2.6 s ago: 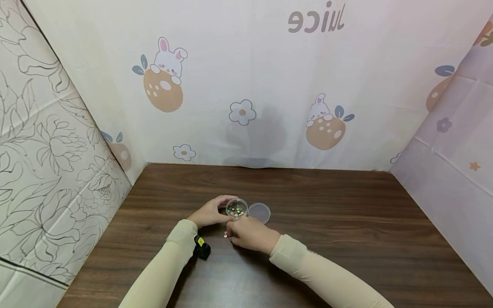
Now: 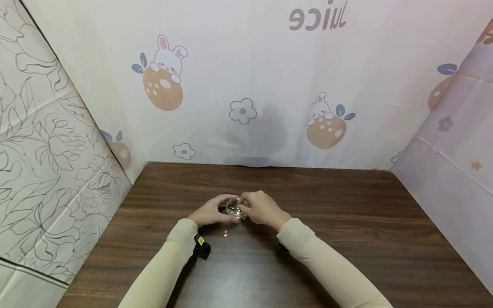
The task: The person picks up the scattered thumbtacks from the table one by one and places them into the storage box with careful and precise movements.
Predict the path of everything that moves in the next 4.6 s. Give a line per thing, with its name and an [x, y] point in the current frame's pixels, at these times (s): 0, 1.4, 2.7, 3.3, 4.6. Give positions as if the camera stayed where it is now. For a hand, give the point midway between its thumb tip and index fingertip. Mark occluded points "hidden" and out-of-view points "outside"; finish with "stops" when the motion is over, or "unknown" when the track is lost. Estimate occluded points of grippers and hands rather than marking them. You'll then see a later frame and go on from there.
right hand: [246, 207] [238, 233] [235, 239] [237, 240] [244, 212]

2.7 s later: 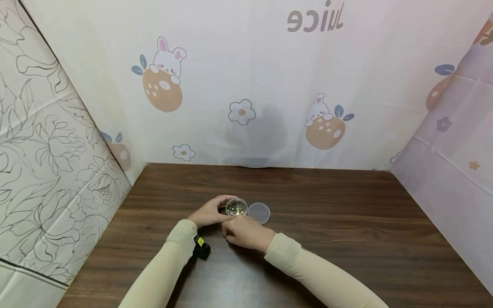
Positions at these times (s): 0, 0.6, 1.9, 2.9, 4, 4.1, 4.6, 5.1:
right hand: [234, 240] [236, 240] [243, 213] [242, 210] [237, 235] [236, 236] [235, 239] [238, 241]

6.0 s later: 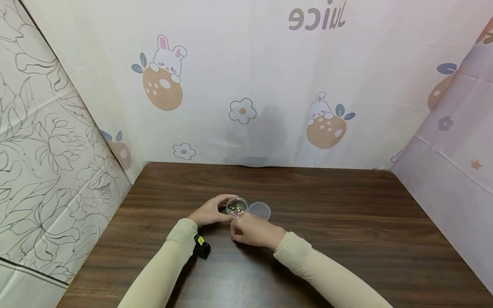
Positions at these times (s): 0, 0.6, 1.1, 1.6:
right hand: [241, 240] [244, 219] [244, 209] [243, 209]

